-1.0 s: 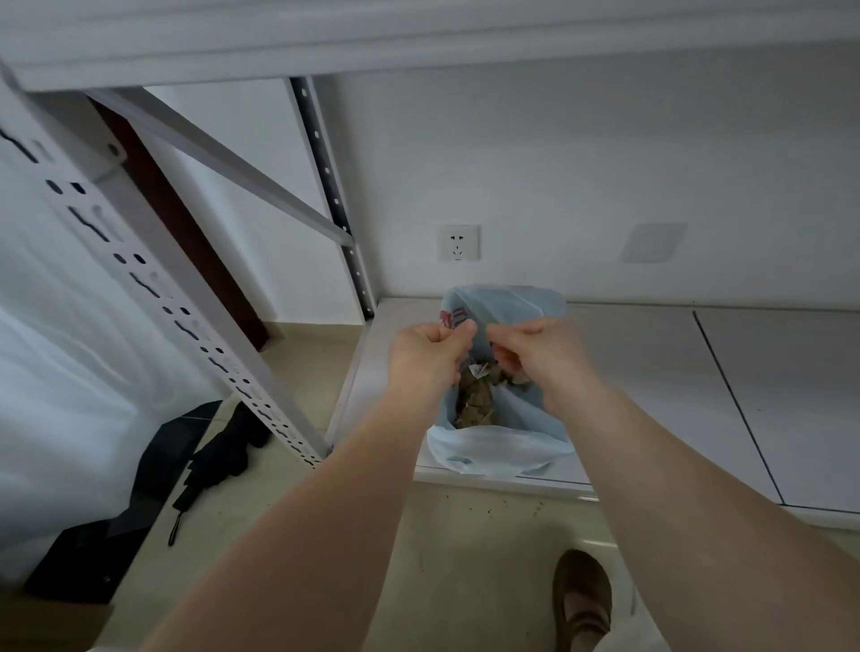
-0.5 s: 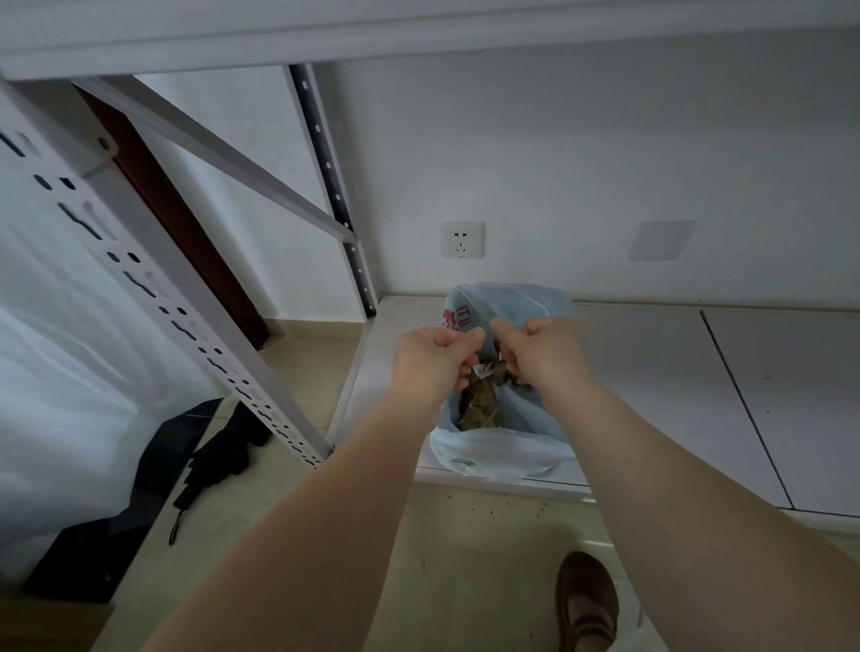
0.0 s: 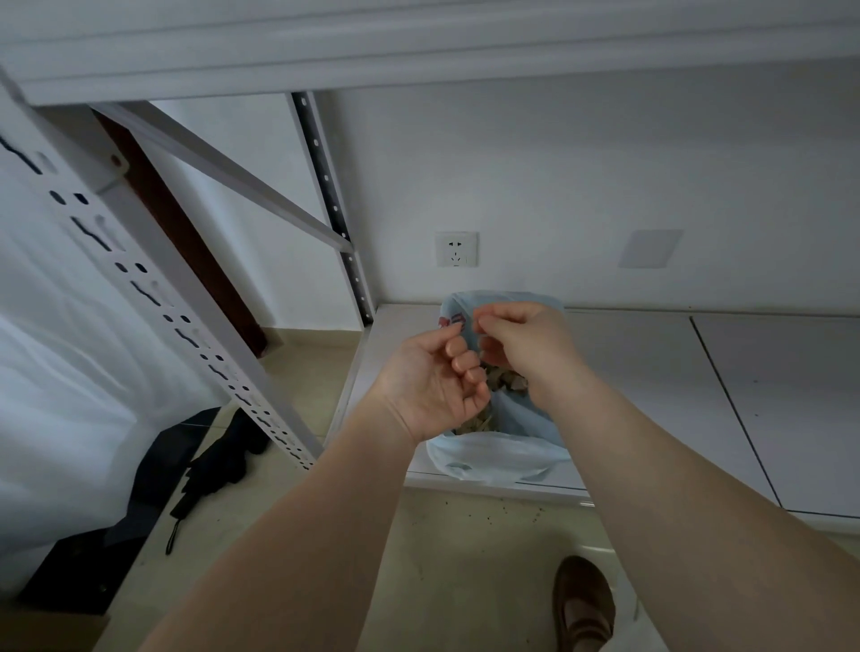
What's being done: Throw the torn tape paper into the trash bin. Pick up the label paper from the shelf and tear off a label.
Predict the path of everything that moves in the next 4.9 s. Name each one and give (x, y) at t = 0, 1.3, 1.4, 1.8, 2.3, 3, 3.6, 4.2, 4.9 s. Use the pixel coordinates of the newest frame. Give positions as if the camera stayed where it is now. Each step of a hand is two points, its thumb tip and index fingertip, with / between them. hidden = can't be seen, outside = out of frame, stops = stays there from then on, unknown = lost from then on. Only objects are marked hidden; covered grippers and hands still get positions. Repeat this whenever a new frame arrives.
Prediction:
left hand: (464, 334)/(453, 358) outside outside outside outside unknown
right hand: (477, 319)/(469, 319) outside outside outside outside outside unknown

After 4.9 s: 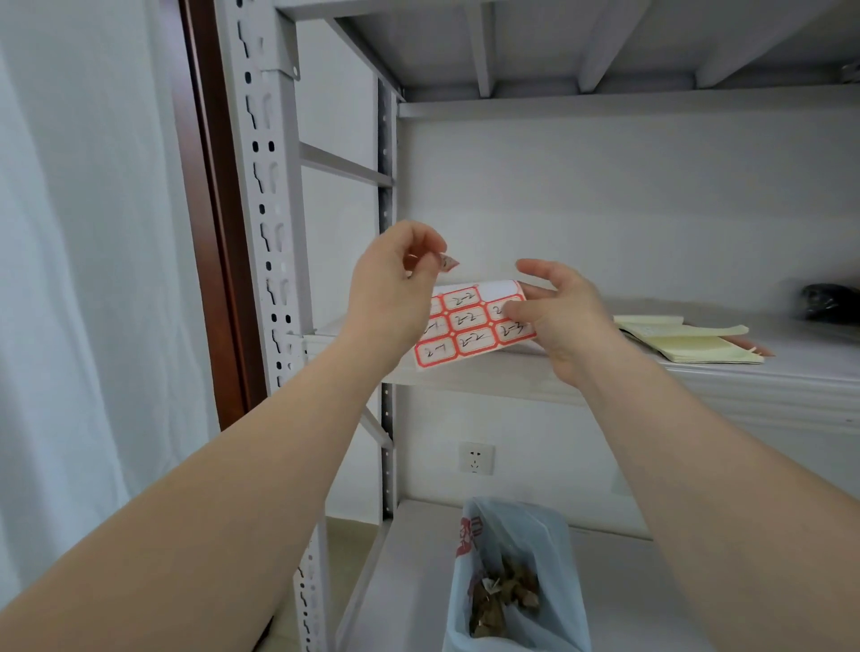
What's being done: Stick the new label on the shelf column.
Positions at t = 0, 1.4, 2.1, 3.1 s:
red-bordered label sheet: (466, 320) (481, 332) stops
2-3 label sticker: (445, 262) (265, 283) (269, 265) (279, 270)
left hand: (427, 253)/(445, 247) (256, 281)/(251, 277) (262, 263)/(245, 249) (263, 246)/(281, 253)
right hand: (506, 312)/(513, 265) (270, 283)/(278, 282) (284, 257)/(291, 248) (278, 245)/(307, 247)

